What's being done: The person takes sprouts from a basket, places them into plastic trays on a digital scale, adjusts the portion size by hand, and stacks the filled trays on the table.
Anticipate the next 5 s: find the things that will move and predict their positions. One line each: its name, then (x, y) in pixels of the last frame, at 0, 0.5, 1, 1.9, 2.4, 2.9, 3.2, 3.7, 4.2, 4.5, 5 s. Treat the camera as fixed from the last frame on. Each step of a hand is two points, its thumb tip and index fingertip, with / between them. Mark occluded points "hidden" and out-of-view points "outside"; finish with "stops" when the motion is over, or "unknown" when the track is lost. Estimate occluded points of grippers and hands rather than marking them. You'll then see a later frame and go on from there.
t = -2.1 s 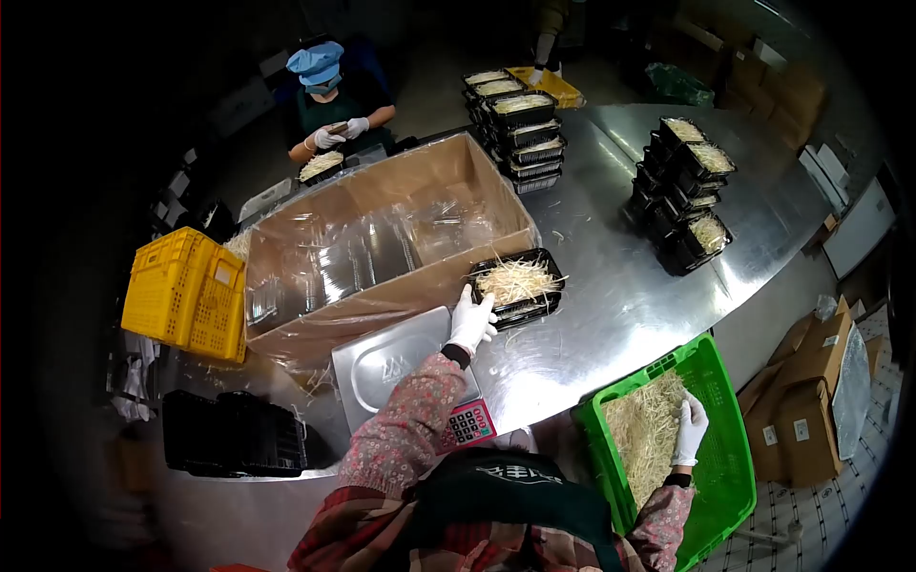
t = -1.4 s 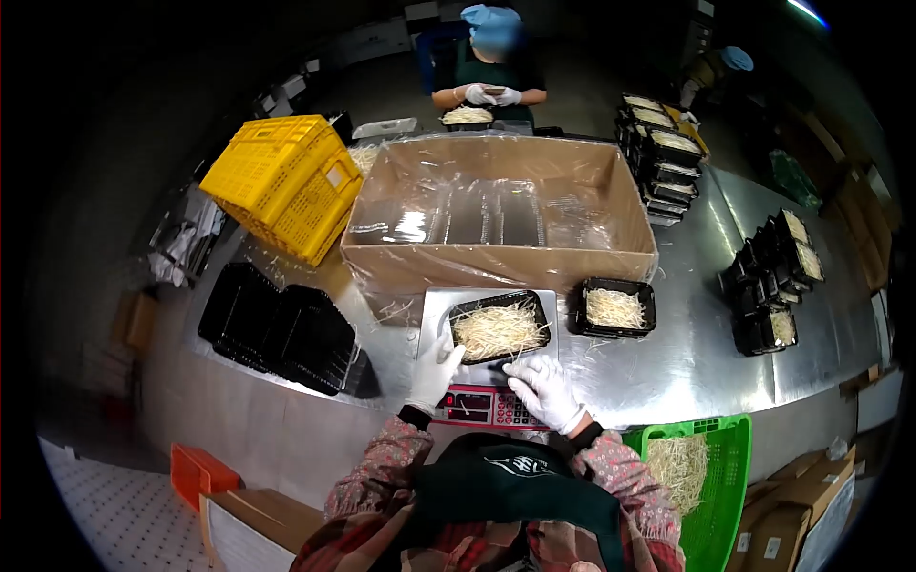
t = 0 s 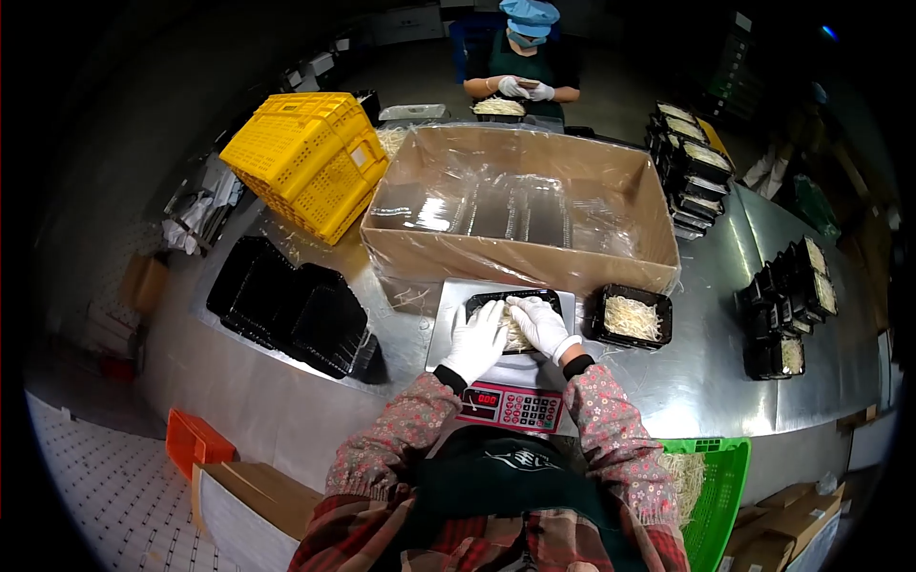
handful of bean sprouts: hidden hidden hidden hidden hidden (649, 502) (673, 501) (678, 392) (516, 311) (515, 319) (512, 322)
left hand: (503, 330)/(497, 304) (528, 315)/(530, 305) (636, 389)/(654, 348) (647, 483)/(652, 484) (651, 480)/(669, 477) (666, 502)/(676, 495) (645, 499)/(658, 492) (505, 384)/(509, 359) (498, 320)/(492, 287) (500, 327)/(494, 295) (475, 328)/(474, 286)
right hand: (513, 313)/(510, 301) (522, 320)/(527, 315) (644, 448)/(669, 431) (639, 521)/(638, 520) (644, 512)/(656, 508) (640, 504)/(653, 504) (660, 507)/(669, 504) (666, 403)/(679, 383) (500, 337)/(504, 303) (525, 339)/(519, 293) (564, 317)/(568, 271)

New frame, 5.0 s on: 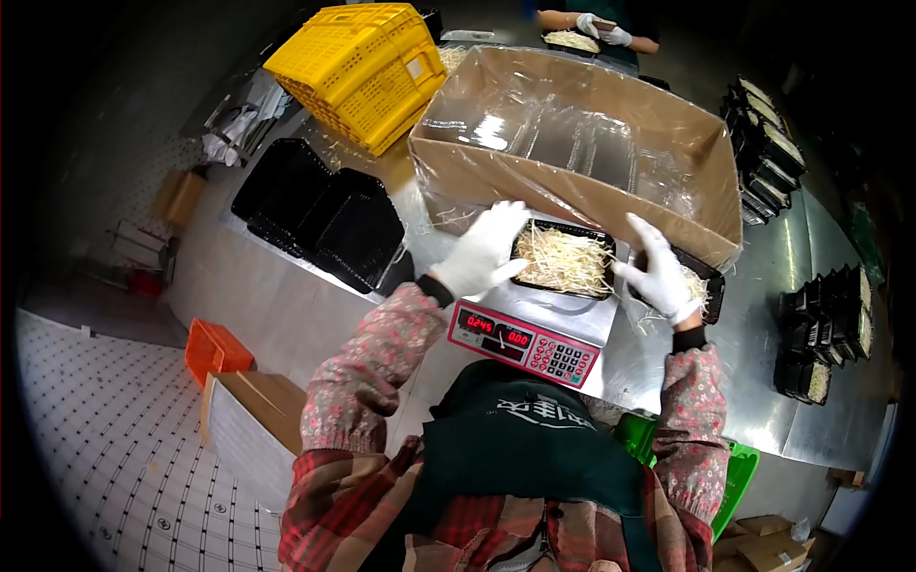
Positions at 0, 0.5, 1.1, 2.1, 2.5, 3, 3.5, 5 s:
left hand: (521, 258)/(527, 211) (563, 263)/(562, 228) (512, 240)/(524, 213) (534, 285)/(529, 228) (563, 272)/(574, 233) (564, 283)/(572, 233) (492, 230)/(498, 207) (530, 257)/(533, 235)
right hand: (620, 267)/(633, 217) (582, 270)/(584, 222) (538, 316)/(543, 315) (634, 239)/(637, 216) (562, 255)/(570, 237) (508, 357)/(517, 344) (534, 339)/(538, 342) (664, 190)/(668, 181)

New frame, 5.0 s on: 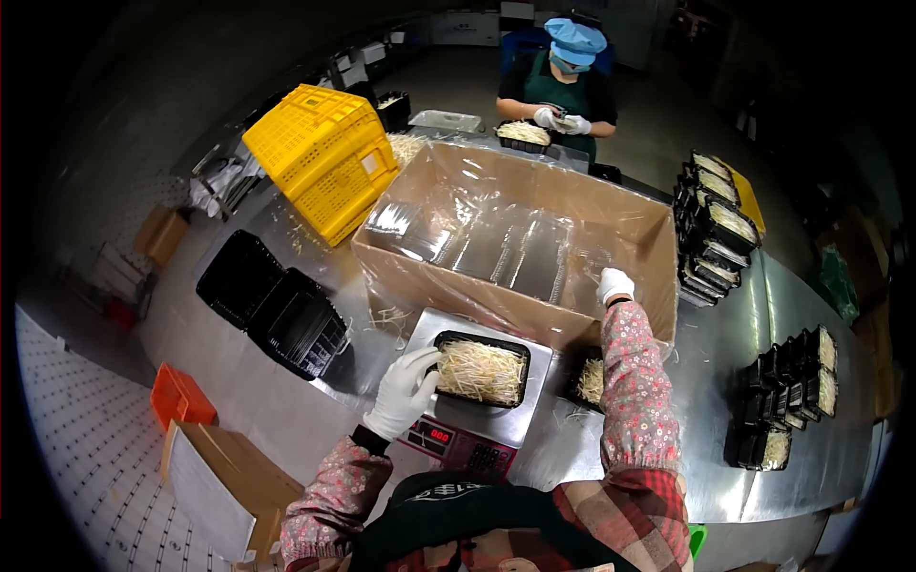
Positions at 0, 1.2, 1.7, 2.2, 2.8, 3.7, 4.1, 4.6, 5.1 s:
black plastic tray of sprouts: (479, 369) (472, 373) (484, 369) (480, 370) (482, 367) (478, 364) (479, 361) (610, 446) (788, 447)
clear plastic lid: (598, 269) (471, 372) (484, 368) (480, 369) (482, 366) (477, 363) (480, 360) (613, 446) (790, 447)
left hand: (433, 375)/(436, 355) (432, 369)/(431, 352) (443, 351)/(445, 335) (441, 350)/(449, 337) (445, 341)/(449, 330) (456, 388)/(468, 396) (473, 387)/(484, 395) (533, 444)/(533, 453) (560, 431)/(563, 429)
right hand: (598, 288)/(604, 278) (518, 372)/(526, 361) (523, 348)/(523, 346) (523, 348)/(523, 350) (523, 347)/(522, 345) (522, 368)/(538, 381) (447, 343)/(465, 316) (639, 460)/(639, 448) (786, 461)/(783, 459)

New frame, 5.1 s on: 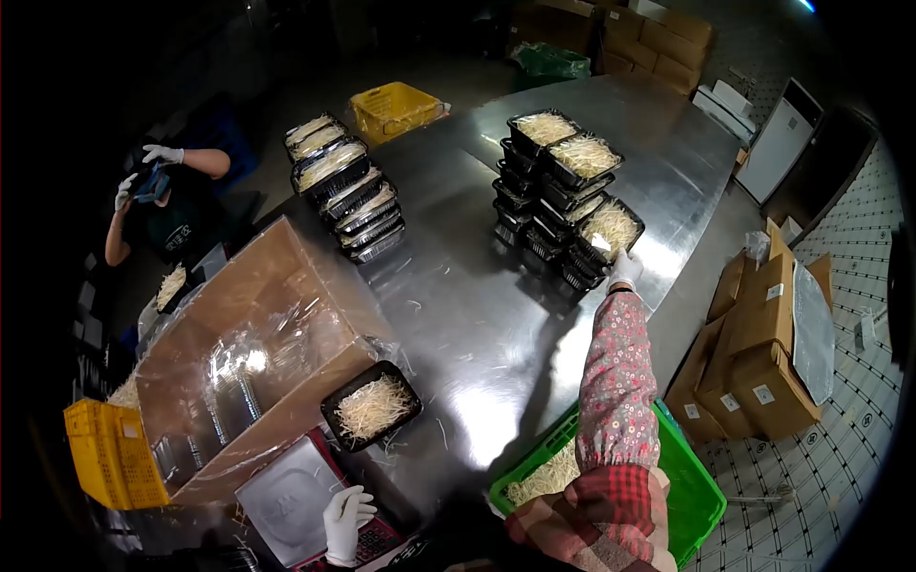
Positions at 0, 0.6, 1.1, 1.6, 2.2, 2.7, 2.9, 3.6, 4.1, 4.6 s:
black plastic tray of sprouts: (372, 406) (373, 402) (281, 454) (318, 452) (314, 459) (325, 512) (329, 497) stops
left hand: (354, 496)/(360, 489) (368, 446)/(360, 431) (282, 505)/(279, 500) (316, 502)/(311, 497) (328, 514)/(323, 508) (376, 535)/(356, 517) (554, 531)/(576, 503) (549, 474)/(537, 469) (586, 480)/(585, 473) (551, 462)/(556, 455)
right hand: (621, 241)/(616, 243) (597, 407)/(592, 398) (563, 540)/(565, 533) (557, 542)/(559, 540) (550, 560)/(557, 546) (648, 539)/(652, 530) (616, 524)/(631, 505) (550, 490)/(559, 482) (604, 496)/(602, 483) (610, 511)/(620, 496)

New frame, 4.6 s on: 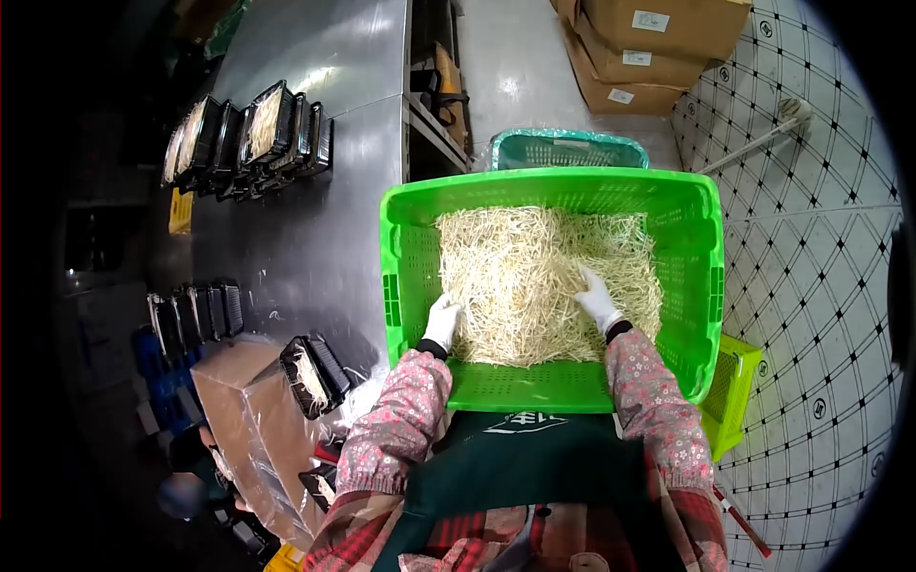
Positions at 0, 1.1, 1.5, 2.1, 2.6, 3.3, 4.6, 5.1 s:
black plastic tray of sprouts: (321, 488) (321, 488) (321, 488) (321, 488) (321, 488) (321, 488) (334, 497) (327, 506)
handful of bean sprouts: hidden hidden hidden hidden hidden (508, 301) (305, 522) (327, 511)
left hand: (461, 305)/(463, 293) (490, 302)/(513, 254) (472, 323)/(471, 303) (495, 314)/(514, 262) (483, 312)/(492, 290) (462, 349)/(458, 329) (343, 518)/(331, 521) (335, 515)/(321, 514)
right hand: (573, 296)/(575, 266) (538, 316)/(536, 252) (576, 270)/(576, 253) (538, 332)/(536, 263) (592, 270)/(587, 261) (505, 334)/(527, 268) (310, 513)/(287, 518) (344, 515)/(319, 515)

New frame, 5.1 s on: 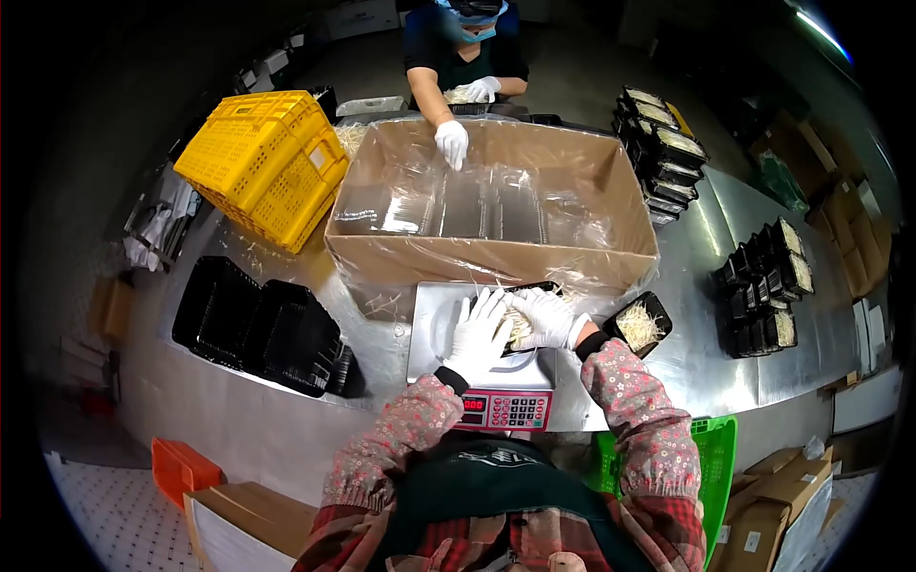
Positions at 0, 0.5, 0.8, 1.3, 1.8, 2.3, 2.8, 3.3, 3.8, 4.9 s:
black plastic tray of sprouts: (521, 317) (530, 323) (530, 323) (530, 321) (537, 322) (535, 320) (534, 320) (542, 323) (538, 321) (544, 313)
handful of bean sprouts: (518, 317) (530, 323) (530, 323) (544, 320) (537, 321) (538, 323) (548, 320) (539, 325) (546, 319) (556, 312)
left hand: (505, 324)/(500, 297) (477, 308)/(470, 275) (495, 300)/(491, 269) (537, 329)/(533, 294) (506, 329)/(496, 289) (536, 336)/(533, 301) (542, 338)/(535, 298) (484, 307)/(469, 279) (520, 318)/(523, 297) (539, 310)/(533, 286)
right hand: (515, 345)/(505, 298) (570, 333)/(561, 277) (564, 329)/(571, 267) (568, 317)/(570, 315) (652, 311)/(652, 302) (535, 348)/(539, 302) (569, 333)/(570, 327) (558, 305)/(551, 297) (548, 346)/(549, 343) (573, 234)/(575, 220)

